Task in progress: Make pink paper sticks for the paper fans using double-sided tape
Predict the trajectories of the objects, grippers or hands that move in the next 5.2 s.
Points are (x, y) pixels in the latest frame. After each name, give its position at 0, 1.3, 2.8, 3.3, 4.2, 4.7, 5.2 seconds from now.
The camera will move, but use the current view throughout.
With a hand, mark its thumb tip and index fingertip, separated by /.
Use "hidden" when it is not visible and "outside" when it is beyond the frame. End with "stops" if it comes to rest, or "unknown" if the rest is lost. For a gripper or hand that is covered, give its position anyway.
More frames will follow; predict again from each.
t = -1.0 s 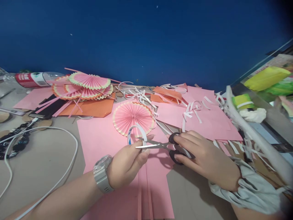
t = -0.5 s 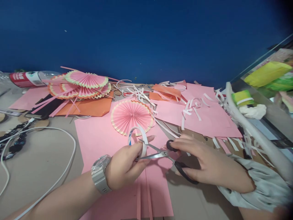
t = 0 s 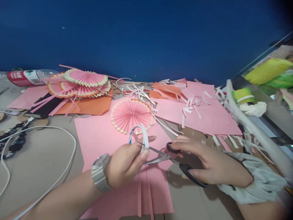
black-handled scissors: (168, 157) (164, 149) (162, 150) (163, 152) (164, 156) (165, 155) (165, 151)
left hand: (147, 152)/(154, 154) (143, 147)/(151, 154) (144, 148)/(153, 138) (145, 147)/(152, 153) (144, 150)/(150, 158) (145, 149)/(155, 148) (145, 150)/(156, 145)
right hand: (184, 167)/(169, 148) (173, 155)/(169, 155) (173, 160)/(174, 157) (169, 166)/(173, 157) (172, 181)/(170, 158) (171, 175)/(166, 154) (173, 166)/(185, 161)

